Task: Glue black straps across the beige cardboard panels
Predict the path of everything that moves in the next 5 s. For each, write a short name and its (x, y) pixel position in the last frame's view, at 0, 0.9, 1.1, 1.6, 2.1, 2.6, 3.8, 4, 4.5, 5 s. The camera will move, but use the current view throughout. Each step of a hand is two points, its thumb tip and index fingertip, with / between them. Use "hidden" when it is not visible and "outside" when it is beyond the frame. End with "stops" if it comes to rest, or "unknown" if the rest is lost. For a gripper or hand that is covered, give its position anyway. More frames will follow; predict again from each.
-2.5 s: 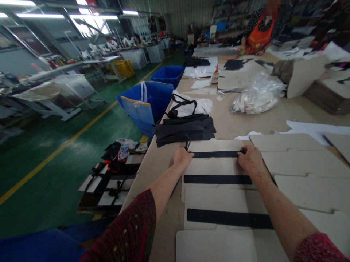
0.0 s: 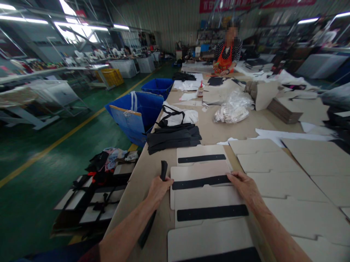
bundle of black straps: (163, 173) (171, 163) (168, 190) (165, 192) (169, 159) (171, 159) (159, 230) (165, 234) (154, 221) (168, 168)
beige panel with black strap: (200, 185) (201, 163) (200, 155) stops
beige panel with black strap: (211, 215) (211, 215) (208, 208) (208, 209) (203, 175) (201, 175) (207, 177) stops
beige panel with black strap: (213, 245) (213, 245) (213, 245) (213, 245) (213, 245) (213, 245) (213, 245) (212, 253) (213, 244) (205, 188)
left hand: (171, 181)/(170, 185) (176, 172)/(174, 175) (171, 202)/(170, 201) (173, 204)/(171, 208) (177, 169)/(175, 171) (176, 170)/(174, 168) (161, 251)/(161, 245) (169, 259)/(168, 249) (170, 232)/(167, 237) (176, 177)/(175, 179)
right hand: (228, 174)/(230, 178) (229, 166)/(232, 164) (237, 196)/(239, 190) (235, 192)/(233, 194) (225, 157)/(225, 158) (223, 163)/(227, 161) (252, 227)/(250, 218) (248, 236)/(251, 226) (246, 212)/(243, 212) (229, 172)/(229, 171)

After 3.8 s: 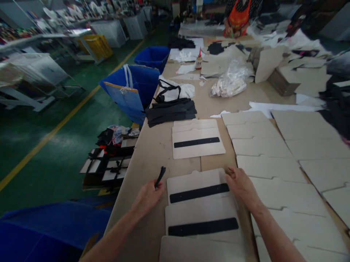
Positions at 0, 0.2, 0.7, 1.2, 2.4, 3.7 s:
bundle of black straps: (160, 177) (164, 180) (156, 170) (165, 136) (157, 180) (155, 244)
beige panel with black strap: (198, 189) (197, 190) (196, 180) (194, 150) stops
beige panel with black strap: (202, 221) (202, 221) (202, 221) (202, 221) (200, 198) (198, 156)
beige panel with black strap: (202, 250) (202, 250) (202, 250) (202, 250) (202, 250) outside
left hand: (162, 187)/(162, 185) (168, 192)/(167, 187) (168, 176)/(166, 179) (172, 143)/(171, 145) (169, 189)/(166, 190) (157, 259)/(156, 246)
right hand: (227, 173)/(228, 169) (224, 179)/(228, 174) (222, 163)/(222, 164) (216, 138)/(217, 138) (224, 177)/(225, 179) (236, 261)/(242, 252)

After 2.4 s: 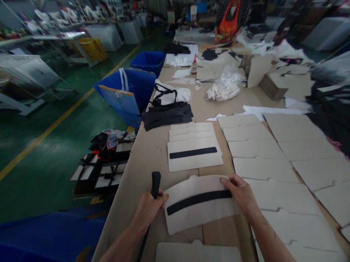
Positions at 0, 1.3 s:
bundle of black straps: (155, 186) (153, 255)
beige panel with black strap: (200, 203) (196, 160)
beige panel with black strap: (198, 253) outside
left hand: (167, 195)/(164, 196) outside/(154, 257)
right hand: (222, 180)/(223, 182) outside/(243, 257)

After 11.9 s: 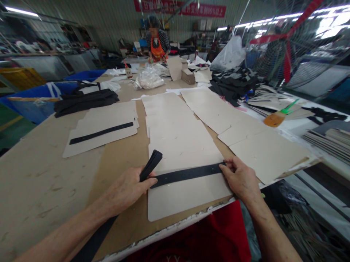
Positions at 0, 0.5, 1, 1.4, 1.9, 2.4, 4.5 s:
bundle of black straps: (150, 166) (152, 167) (154, 168) (161, 178) (159, 170) (161, 171) (40, 196)
black strap: (188, 174) (188, 175) (190, 175) (196, 179) (195, 178) (195, 177) (135, 161)
beige cardboard panel: (188, 185) (188, 185) (188, 185) (188, 185) (188, 185) (188, 185) (128, 164)
left hand: (156, 178)/(154, 180) (157, 178)/(155, 180) (156, 181)/(156, 182) (157, 190)/(155, 194) (155, 184)/(155, 186) (157, 184)/(155, 185) outside/(50, 196)
right hand: (222, 165)/(224, 163) (222, 165)/(222, 163) (221, 166)/(220, 166) (222, 167)/(221, 167) (223, 168)/(223, 168) (222, 168)/(222, 167) (159, 142)/(144, 147)

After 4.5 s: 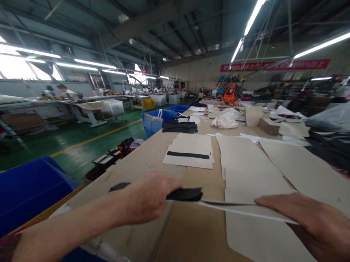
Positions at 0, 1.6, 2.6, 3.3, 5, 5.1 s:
bundle of black straps: (180, 194) (199, 201) (236, 239) (243, 252) outside outside
black strap: (230, 203) (192, 159) stops
beige cardboard panel: (241, 210) (191, 161) stops
beige cardboard panel: (265, 233) (286, 236) outside stops
left hand: (163, 199)/(183, 198) (197, 208)/(207, 203) outside outside unknown
right hand: (266, 202)/(244, 196) (316, 232)/(303, 213) outside outside outside outside

